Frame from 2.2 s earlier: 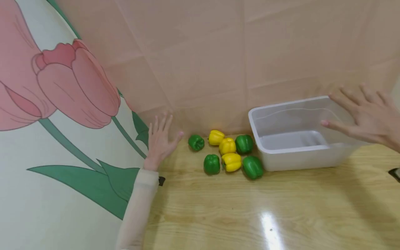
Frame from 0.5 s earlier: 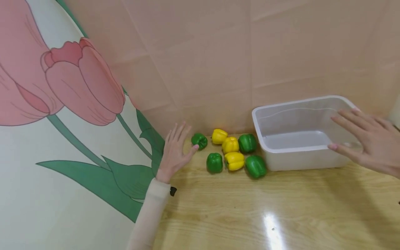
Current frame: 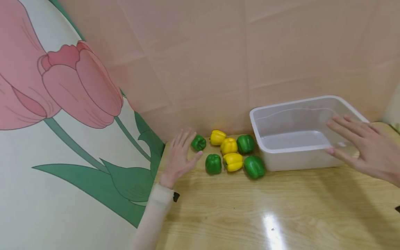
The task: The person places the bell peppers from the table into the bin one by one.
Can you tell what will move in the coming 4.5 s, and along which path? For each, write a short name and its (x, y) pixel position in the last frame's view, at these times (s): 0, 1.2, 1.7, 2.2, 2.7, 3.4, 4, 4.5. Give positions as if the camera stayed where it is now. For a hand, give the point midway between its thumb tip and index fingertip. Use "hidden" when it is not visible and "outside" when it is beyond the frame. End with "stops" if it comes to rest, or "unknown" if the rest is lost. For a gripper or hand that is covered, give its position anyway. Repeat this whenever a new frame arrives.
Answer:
left hand: (207, 142) (217, 147) (219, 150) (223, 155) (226, 159) (228, 162) (229, 162) (229, 165)
right hand: (337, 137) (344, 149) (343, 147) (338, 144) stops

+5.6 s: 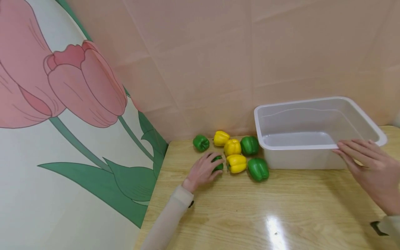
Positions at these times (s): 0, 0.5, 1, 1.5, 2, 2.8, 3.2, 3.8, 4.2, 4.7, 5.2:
green bell pepper: (216, 164) (217, 162) (218, 159) (218, 156) (219, 153) (221, 145) (222, 143) (225, 140) (228, 138) (231, 136) (236, 134)
left hand: (230, 166) (232, 164) (233, 161) (233, 158) (233, 155) (236, 147) (237, 145) (240, 142) (242, 141) (246, 140) (252, 137)

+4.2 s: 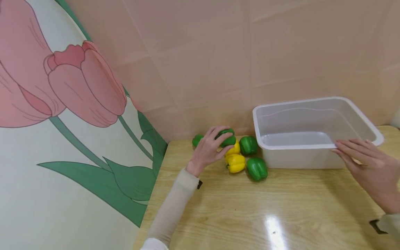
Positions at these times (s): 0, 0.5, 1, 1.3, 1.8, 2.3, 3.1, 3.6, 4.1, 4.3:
green bell pepper: (226, 138) (230, 136) (234, 133) (237, 132) (239, 129) (241, 127) (248, 124) (253, 124) (256, 121) (258, 121)
left hand: (241, 141) (245, 139) (251, 137) (253, 135) (255, 132) (257, 131) (264, 128) (268, 127) (273, 125) (274, 124)

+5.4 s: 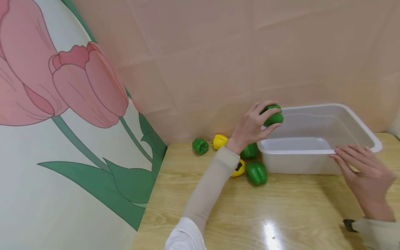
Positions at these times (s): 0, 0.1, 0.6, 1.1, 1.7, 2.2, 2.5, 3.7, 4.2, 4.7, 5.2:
green bell pepper: (272, 116) (274, 116) (281, 116) (287, 118) (293, 119) (294, 121) (294, 122) hidden (276, 139) stops
left hand: (289, 118) (291, 118) (297, 119) (303, 121) (308, 122) (310, 124) (309, 124) (311, 127) (308, 129) (302, 132) (297, 135)

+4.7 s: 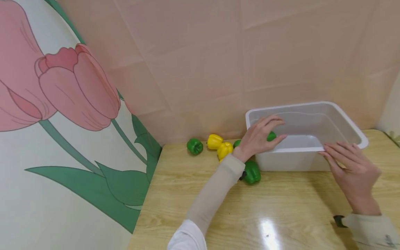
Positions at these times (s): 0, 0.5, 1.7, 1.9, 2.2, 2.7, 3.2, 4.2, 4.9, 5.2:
left hand: (294, 130) (289, 134) (278, 142) (276, 142) (272, 144) (268, 144) (261, 147) (253, 155) (248, 158) (247, 159)

